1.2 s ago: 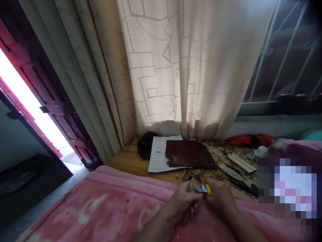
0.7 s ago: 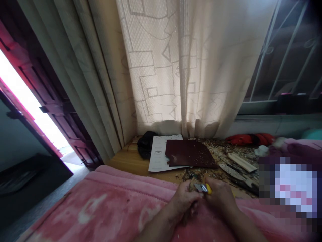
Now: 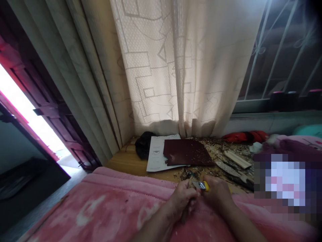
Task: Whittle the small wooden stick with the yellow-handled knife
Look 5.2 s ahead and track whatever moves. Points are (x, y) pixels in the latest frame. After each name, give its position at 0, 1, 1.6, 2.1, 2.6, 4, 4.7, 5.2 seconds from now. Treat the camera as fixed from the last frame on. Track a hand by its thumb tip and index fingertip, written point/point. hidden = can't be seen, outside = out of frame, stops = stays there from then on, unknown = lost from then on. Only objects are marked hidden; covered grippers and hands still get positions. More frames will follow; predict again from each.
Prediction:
yellow-handled utility knife: (205, 186) (210, 178) (210, 178) (210, 178) (210, 178) (210, 179) (208, 181) (205, 184)
right hand: (202, 186)/(204, 185) (209, 178)/(210, 180) (209, 177)/(210, 180) (209, 177)/(210, 180) (209, 177)/(210, 180) (208, 178)/(209, 181) (203, 181)/(207, 183) (201, 184)/(204, 184)

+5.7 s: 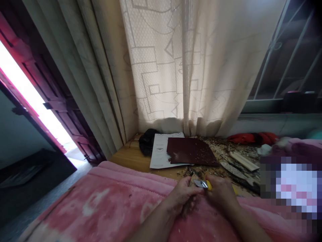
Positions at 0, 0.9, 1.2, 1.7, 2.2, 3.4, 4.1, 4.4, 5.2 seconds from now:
yellow-handled utility knife: (208, 186) (212, 179) (210, 183) (208, 185) stops
right hand: (206, 185)/(207, 185) (211, 180)/(213, 179) (205, 182)/(209, 183) (206, 184)/(207, 185) stops

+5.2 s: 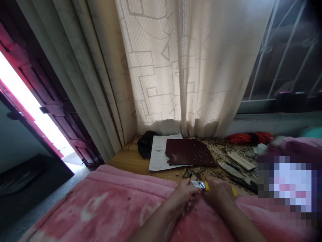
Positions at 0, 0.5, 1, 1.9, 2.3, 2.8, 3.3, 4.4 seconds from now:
yellow-handled utility knife: (206, 186) (212, 180) (205, 187) (205, 187) (206, 187) (212, 180) (206, 187) (206, 185)
small carved wooden stick: (190, 198) (190, 190) (192, 182) stops
right hand: (204, 186)/(207, 185) (212, 180)/(213, 182) (206, 186)/(206, 187) (206, 187)/(206, 187) (205, 187)/(206, 187) (213, 180)/(213, 182) (205, 187)/(206, 187) (205, 184)/(209, 185)

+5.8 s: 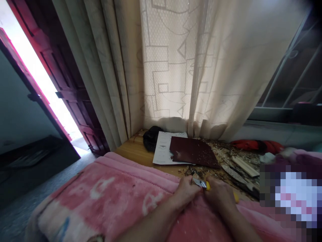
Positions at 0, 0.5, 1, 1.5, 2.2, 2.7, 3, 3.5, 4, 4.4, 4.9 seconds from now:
yellow-handled utility knife: (207, 186) (208, 184) (208, 183) (213, 181) (214, 180) (215, 179) (213, 181) (208, 186) stops
left hand: (200, 187)/(200, 187) (204, 188)/(201, 186) (204, 188)/(201, 187) (199, 189)/(197, 188) (199, 184)/(195, 180) (201, 183)/(196, 183) (197, 185)/(194, 184) (195, 185)/(195, 187) (196, 186)/(196, 188) (197, 186)/(196, 189) (196, 189)/(196, 191)
right hand: (207, 185)/(207, 186) (204, 183)/(208, 185) (205, 182)/(210, 184) (212, 180)/(212, 179) (213, 179)/(214, 183) (213, 178)/(215, 183) (211, 180)/(212, 183) (208, 185)/(208, 187) (209, 185)/(208, 187) (209, 186)/(209, 185) (210, 184)/(211, 184)

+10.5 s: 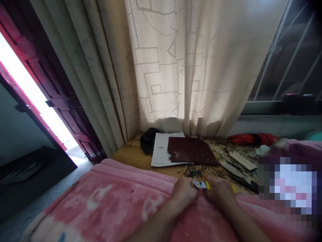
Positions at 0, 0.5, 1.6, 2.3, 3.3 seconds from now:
yellow-handled utility knife: (207, 186) (211, 180) (207, 186) (214, 179) (214, 178)
right hand: (209, 186)/(207, 184) (209, 180)/(211, 182) (208, 185)/(207, 185) (212, 181)/(213, 182) (214, 178)/(214, 180)

